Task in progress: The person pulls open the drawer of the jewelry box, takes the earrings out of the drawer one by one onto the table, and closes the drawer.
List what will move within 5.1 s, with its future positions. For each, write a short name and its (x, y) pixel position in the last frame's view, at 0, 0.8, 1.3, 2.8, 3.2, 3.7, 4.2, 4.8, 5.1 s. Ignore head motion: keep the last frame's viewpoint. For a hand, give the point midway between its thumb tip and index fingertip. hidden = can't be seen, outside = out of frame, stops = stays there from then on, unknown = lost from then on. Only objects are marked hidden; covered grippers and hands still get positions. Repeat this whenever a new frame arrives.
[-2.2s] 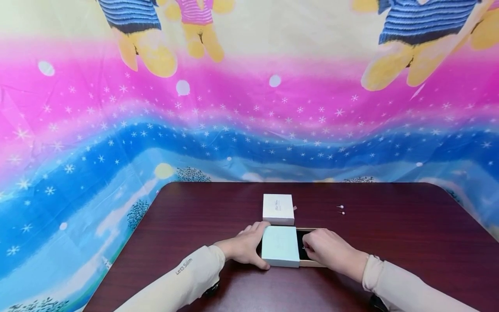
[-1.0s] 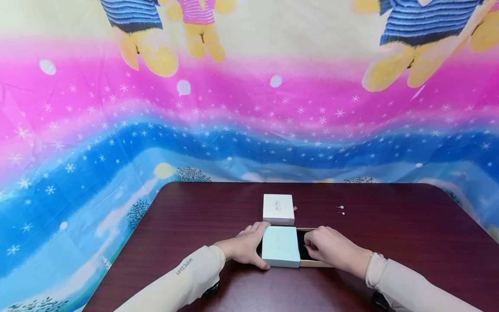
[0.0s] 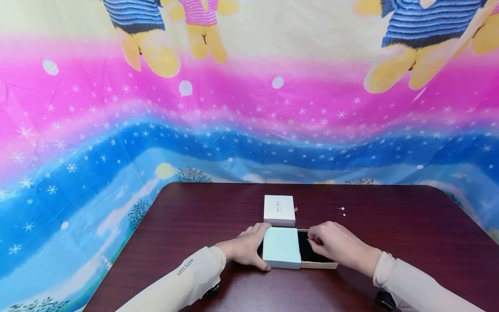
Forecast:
small star stud earring: (310, 240) (319, 234) (328, 230) (351, 228) (353, 232) (352, 237) stops
right hand: (316, 244) (325, 238) (332, 233) (355, 232) (357, 237) (358, 241) stops

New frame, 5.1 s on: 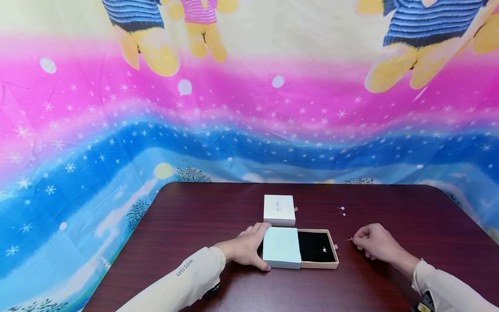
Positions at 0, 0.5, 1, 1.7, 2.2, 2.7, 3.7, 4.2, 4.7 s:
right hand: (357, 244) (357, 244) (357, 244) (353, 236) (350, 234) (346, 235) (337, 240) (333, 247) (332, 251)

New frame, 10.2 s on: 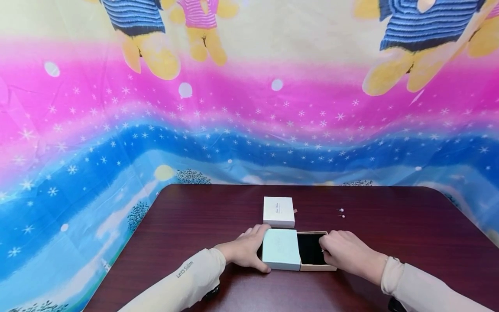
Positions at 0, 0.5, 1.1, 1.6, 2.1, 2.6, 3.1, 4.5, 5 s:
right hand: (336, 253) (336, 252) (334, 256) (336, 254) (336, 253) (336, 252) (334, 252) (339, 241) (343, 240)

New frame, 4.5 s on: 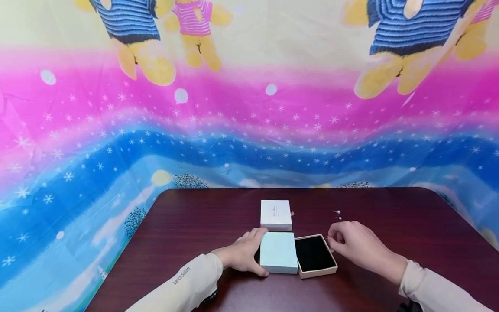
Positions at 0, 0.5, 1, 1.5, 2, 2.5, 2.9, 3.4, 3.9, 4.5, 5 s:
right hand: (334, 243) (339, 241) (342, 240) (344, 241) (350, 242) (353, 247) (355, 252) (354, 255) stops

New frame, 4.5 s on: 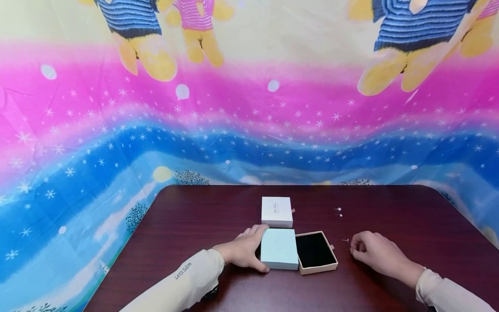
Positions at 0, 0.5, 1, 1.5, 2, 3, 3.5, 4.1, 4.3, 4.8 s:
right hand: (356, 254) (356, 253) (353, 254) (357, 253) (354, 248) (342, 247) (335, 247) stops

